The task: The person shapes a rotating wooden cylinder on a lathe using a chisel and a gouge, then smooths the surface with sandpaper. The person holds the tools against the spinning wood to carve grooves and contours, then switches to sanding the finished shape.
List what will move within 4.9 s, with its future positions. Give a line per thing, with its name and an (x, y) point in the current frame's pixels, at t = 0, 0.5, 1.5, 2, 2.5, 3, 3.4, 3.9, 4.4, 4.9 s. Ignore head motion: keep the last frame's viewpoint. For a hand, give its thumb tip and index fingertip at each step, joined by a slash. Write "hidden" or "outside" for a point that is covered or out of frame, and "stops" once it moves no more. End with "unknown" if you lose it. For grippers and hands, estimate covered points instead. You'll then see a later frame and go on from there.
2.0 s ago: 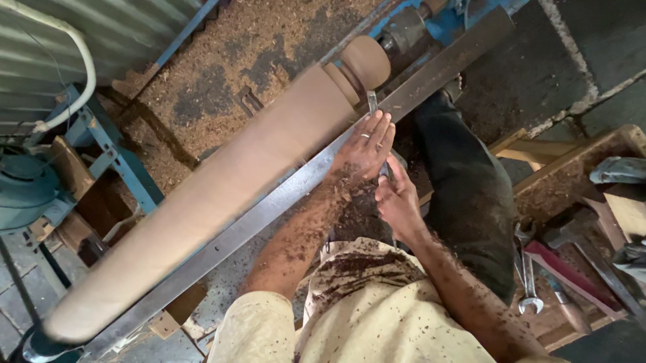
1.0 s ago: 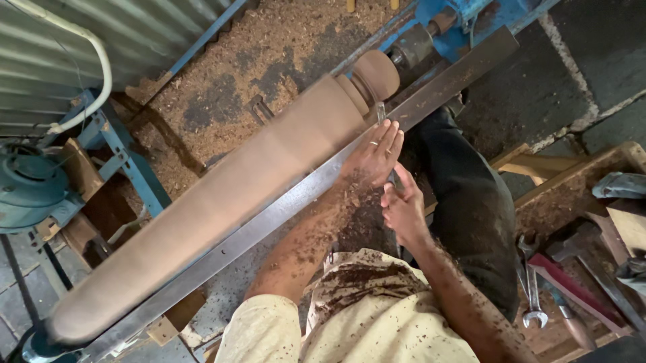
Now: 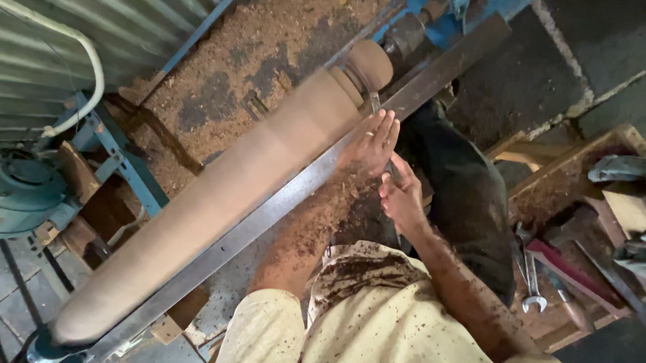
narrow steel chisel: (389, 167) (389, 168) (387, 169) (385, 166) (393, 166) (403, 160) (462, 181) (525, 299) (481, 299) (481, 299)
wide flat chisel with teal neck and wooden handle: (558, 287) (558, 287) (558, 287) (558, 287) (558, 287) (558, 287) (558, 287) (558, 287) (535, 278) (588, 341)
left hand: (388, 148)/(393, 121) (388, 149)/(392, 121) (389, 148)/(392, 120) (386, 149)/(391, 117) (383, 147)/(390, 117) (384, 147)/(391, 118) (395, 160)/(407, 131) (436, 221)/(433, 212) (433, 228)/(429, 216) (424, 102)/(397, 65)
right hand: (383, 177)/(386, 155) (382, 178)/(385, 155) (383, 176)/(385, 153) (388, 172)/(389, 151) (397, 171)/(395, 149) (409, 167)/(404, 145) (453, 203)/(460, 180) (500, 313)/(515, 301) (537, 290)/(551, 271) (581, 293)/(593, 282)

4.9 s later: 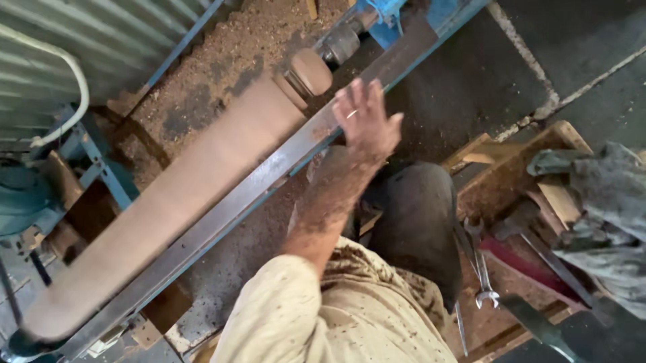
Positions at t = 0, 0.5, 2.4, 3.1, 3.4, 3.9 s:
wide flat chisel with teal neck and wooden handle: (560, 346) (479, 191) (354, 118) (348, 145) (344, 153) (337, 170)
left hand: (402, 117)/(375, 82) (376, 175)/(376, 153) (336, 157)/(338, 123) (327, 151)/(329, 129) (327, 150)/(326, 132) (326, 152)/(324, 136)
right hand: (556, 298)/(567, 287) (486, 229)/(489, 212) (395, 132)/(404, 124) (384, 165)/(397, 156) (375, 175)/(391, 165) (361, 190)/(378, 181)

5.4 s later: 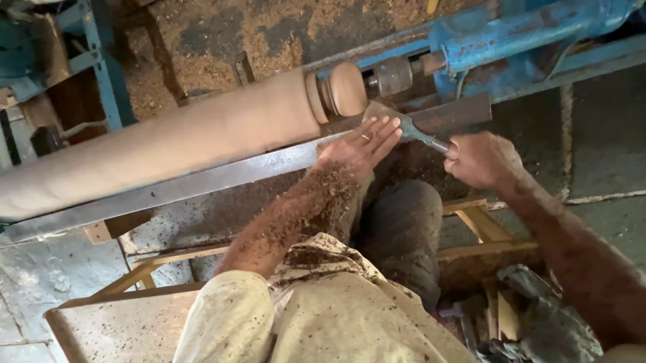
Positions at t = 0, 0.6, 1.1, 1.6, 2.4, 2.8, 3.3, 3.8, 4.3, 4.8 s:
wide flat chisel with teal neck and wooden handle: (426, 139) (427, 133) (424, 132) (424, 132) (419, 129) (415, 137) (415, 147) (402, 165) (385, 176) (378, 176)
left hand: (373, 159)/(396, 130) (379, 158)/(398, 127) (372, 161)/(393, 131) (370, 157)/(391, 129) (364, 157)/(388, 128) (364, 162)/(384, 131) (365, 159)/(383, 133) (368, 159)/(374, 140) stops
right hand: (446, 158)/(457, 156) (448, 149)/(455, 148) (449, 148)/(458, 145) (447, 148)/(459, 144) (444, 145)/(456, 140) (437, 157)/(450, 151) (430, 171)/(445, 165) (403, 191)/(423, 189) (380, 200)/(401, 200) (365, 200)/(386, 203)

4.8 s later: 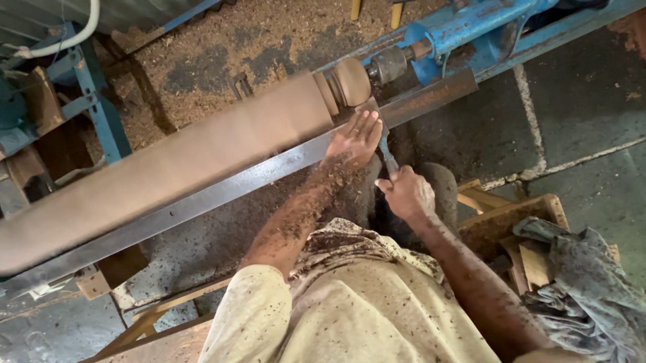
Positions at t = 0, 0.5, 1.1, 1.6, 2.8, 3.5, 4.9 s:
wide flat chisel with teal neck and wooden handle: (388, 156) (403, 167) (494, 218) (424, 150) (410, 143) (383, 159) (368, 163)
left hand: (373, 140)/(376, 121) (375, 119)/(372, 92) (359, 91)/(353, 70) (387, 128)/(399, 101) (383, 141)/(393, 115) (377, 149)/(384, 129) (369, 153)/(379, 129)
right hand: (379, 181)/(399, 181) (401, 194)/(422, 188) (479, 247)/(494, 254) (434, 167)/(419, 177) (420, 157)/(414, 162) (378, 178)/(384, 161) (356, 177)/(373, 159)

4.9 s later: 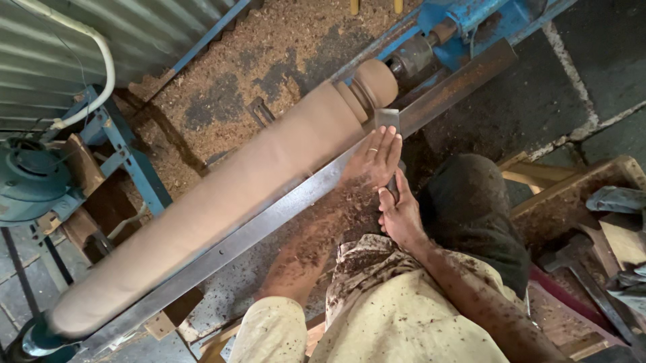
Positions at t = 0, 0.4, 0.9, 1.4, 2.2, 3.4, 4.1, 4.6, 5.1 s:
wide flat chisel with teal neck and wooden handle: (391, 173) (391, 172) (398, 171) (404, 163) (419, 146) (429, 137) (533, 172) (555, 288) (554, 276)
left hand: (390, 162)/(396, 136) (391, 161)/(395, 134) (393, 154)/(396, 132) (391, 154)/(396, 131) (390, 156)/(402, 126) (393, 152)/(408, 124) (433, 204)/(425, 185) (471, 236)/(472, 210) (474, 235)/(475, 209)
right hand: (380, 191)/(395, 167) (384, 190)/(393, 165) (396, 188)/(401, 166) (409, 186)/(409, 162) (429, 171)/(423, 147) (444, 154)/(436, 133) (517, 204)/(520, 182) (525, 312)/(537, 293) (527, 308)/(548, 300)

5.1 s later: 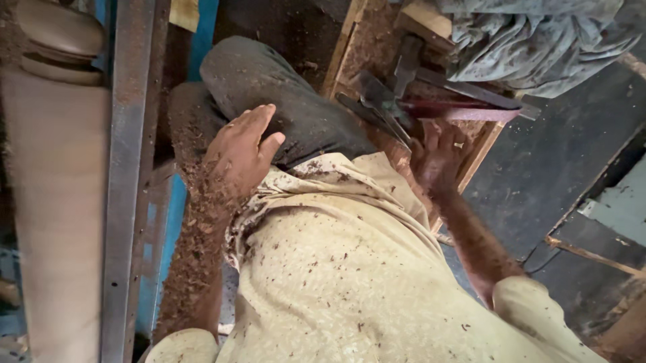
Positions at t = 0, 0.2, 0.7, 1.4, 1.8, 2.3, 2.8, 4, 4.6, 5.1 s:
narrow steel chisel: hidden hidden hidden (391, 155) (347, 70) (186, 137) (177, 123) (179, 125) (184, 127) (194, 113)
left hand: (281, 138)/(269, 106) (282, 134)/(270, 102) (271, 125)/(261, 93) (263, 122)/(254, 91) (214, 138)/(201, 118) (152, 146)/(125, 112) (148, 115)/(121, 81) (148, 113)/(122, 83) (154, 115)/(126, 83) (155, 106)/(131, 70)
right hand: (411, 146)/(420, 127) (387, 148)/(387, 135) (391, 147)/(396, 127) (390, 166)/(391, 141) (352, 90)/(347, 60) (186, 121)/(182, 122) (210, 145)/(197, 115) (203, 144)/(191, 112) (204, 144)/(192, 113) (207, 126)/(195, 104)

